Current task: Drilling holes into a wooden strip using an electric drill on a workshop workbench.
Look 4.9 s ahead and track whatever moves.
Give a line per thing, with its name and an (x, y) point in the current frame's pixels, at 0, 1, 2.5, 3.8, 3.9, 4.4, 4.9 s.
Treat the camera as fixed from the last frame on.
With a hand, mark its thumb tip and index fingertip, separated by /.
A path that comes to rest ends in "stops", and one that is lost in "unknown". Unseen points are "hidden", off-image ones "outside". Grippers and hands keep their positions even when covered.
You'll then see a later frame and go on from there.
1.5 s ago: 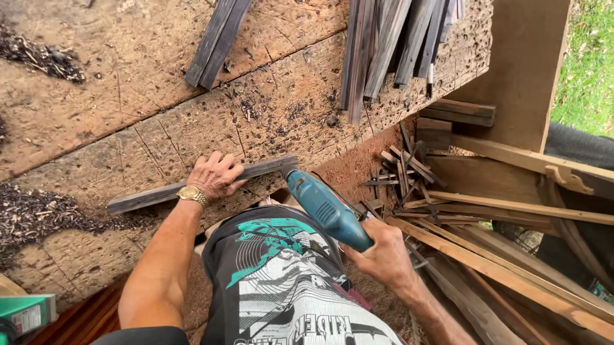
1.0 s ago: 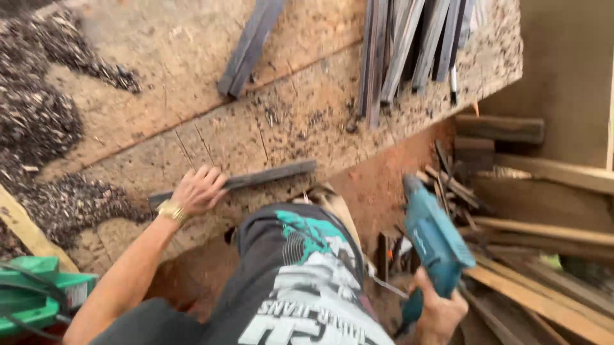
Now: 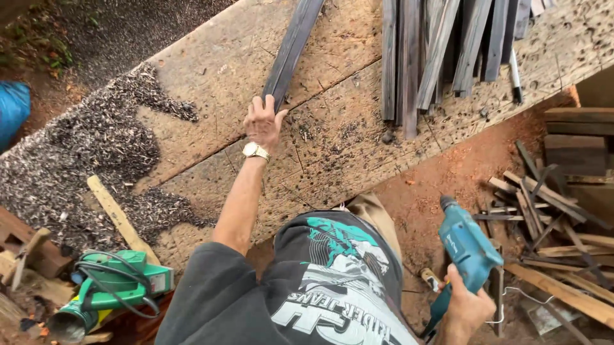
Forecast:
teal electric drill: (466, 251) (468, 263) (429, 241) (402, 228) (400, 231) (397, 224) (395, 223)
dark wooden strip: (292, 50) (320, 30) hidden hidden hidden hidden hidden
dark wooden strip with pale streak: hidden (310, 34) (331, 187) (302, 185) (303, 184) (303, 181) (299, 181)
left hand: (288, 115)/(267, 102) (280, 87)/(273, 84) (292, 240)/(290, 232) (342, 183)/(337, 172) (340, 183)/(336, 173) stops
right hand: (453, 268)/(454, 273) (453, 277)/(453, 283) (425, 278)/(432, 279) (398, 263)/(409, 255) (399, 267)/(410, 260) (395, 259)/(405, 255) (392, 257)/(403, 252)

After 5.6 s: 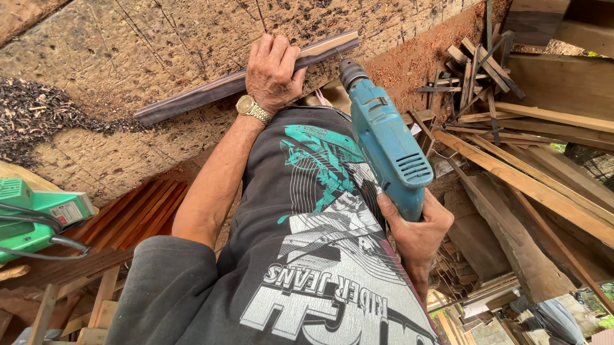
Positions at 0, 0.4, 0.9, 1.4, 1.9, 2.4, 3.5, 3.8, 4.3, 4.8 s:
teal electric drill: (389, 145) (406, 140) (403, 137) (398, 136) (392, 141) (390, 149) (394, 158) (398, 163) stops
dark wooden strip with pale streak: (247, 80) (249, 81) (250, 82) (248, 79) (235, 77) (231, 75) (226, 73) stops
left hand: (301, 71)/(296, 52) (298, 68)/(297, 52) (290, 69)/(294, 52) (285, 69)/(290, 53) (276, 70)/(279, 56) (275, 67)/(277, 55) stops
right hand: (382, 195)/(394, 187) (400, 192)/(409, 180) (395, 188)/(413, 182) (392, 188)/(409, 178) (407, 193)/(419, 164) (410, 202)/(422, 158) (424, 205)/(444, 166) (434, 206)/(450, 175) (445, 188)/(449, 169) (452, 192)/(455, 170)

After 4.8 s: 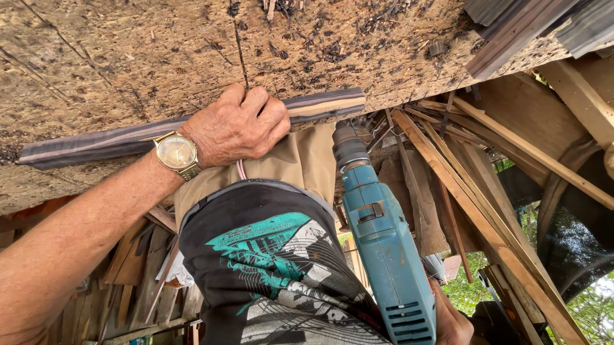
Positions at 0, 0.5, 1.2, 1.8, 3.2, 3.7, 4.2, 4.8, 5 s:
teal electric drill: (382, 244) (383, 245) (383, 245) (384, 245) (379, 238) (349, 225) (426, 322) (315, 273) (296, 274)
dark wooden strip with pale streak: (195, 129) (194, 128) (194, 127) (194, 126) (194, 127) (173, 125) (175, 122) (207, 112) (227, 108)
left hand: (266, 129)/(272, 114) (267, 128)/(272, 113) (267, 130)/(273, 113) (268, 128)/(274, 111) (269, 130)/(270, 116) (267, 130)/(254, 113) (267, 125)/(256, 103) (113, 151)/(72, 143) (140, 148)/(98, 140)
right hand: (427, 304)/(434, 275) (426, 301)/(434, 277) (423, 297)/(430, 272) (422, 297)/(429, 273) (401, 300)/(425, 266) (349, 275)/(373, 271) outside (301, 321)/(309, 312) (287, 321)/(300, 312)

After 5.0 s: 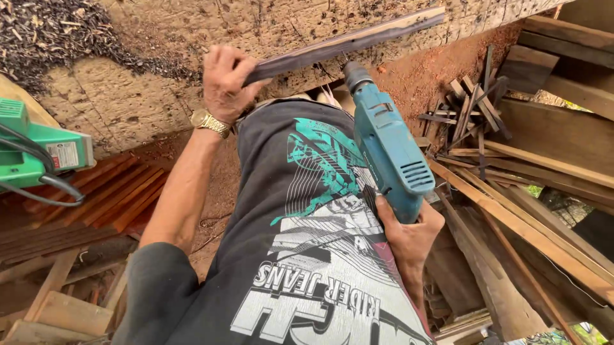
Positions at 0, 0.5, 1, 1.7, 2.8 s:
teal electric drill: (390, 149) (381, 139) (382, 138) (383, 136) (363, 125)
dark wooden strip with pale streak: (336, 47) (325, 49) (328, 51) (327, 50) (304, 50)
left hand: (269, 84)/(253, 65) (233, 89)/(224, 77) (234, 89)/(225, 76) (234, 88)/(225, 78) (282, 74)/(272, 56)
right hand: (381, 197)/(390, 195) (375, 189)/(385, 185) (376, 189)/(386, 186) (378, 186)/(389, 183) (374, 171)/(388, 153)

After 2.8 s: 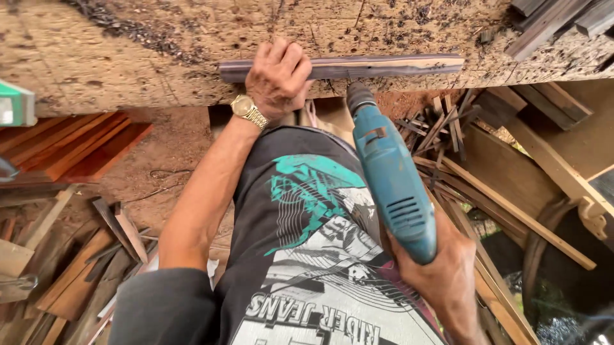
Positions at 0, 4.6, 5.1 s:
teal electric drill: (392, 179) hidden (393, 234)

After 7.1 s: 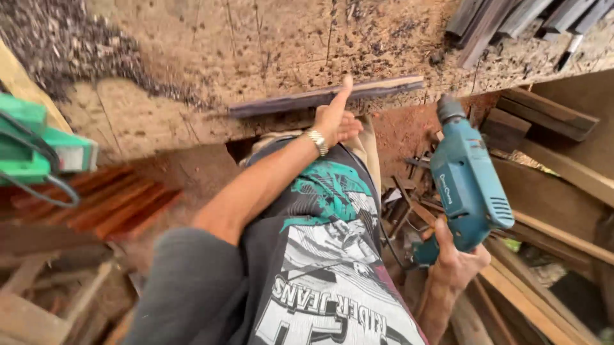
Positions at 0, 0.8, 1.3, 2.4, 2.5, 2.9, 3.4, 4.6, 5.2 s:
teal electric drill: (467, 182) (424, 202) (400, 185) (403, 172) (404, 171) (411, 167) (411, 165) (403, 206) (405, 185)
dark wooden strip with pale streak: (327, 97) (288, 84) (295, 74) (293, 72) (294, 72) (286, 74) (279, 69) (279, 62) (278, 62)
left hand: (354, 91)/(351, 120) (287, 74)/(288, 69) (332, 90)/(337, 72) (334, 86)/(340, 67) (333, 86)/(340, 67) (330, 89)/(323, 69) (325, 91)/(325, 67) (321, 77)/(319, 71) (321, 78)/(320, 72)
right hand: (441, 223)/(447, 217) (404, 240)/(407, 238) (390, 226)/(398, 221) (392, 213)/(405, 209) (393, 213)/(406, 210) (401, 211)/(418, 206) (403, 207)/(413, 203) (446, 237)/(447, 225) (423, 220)/(435, 196)

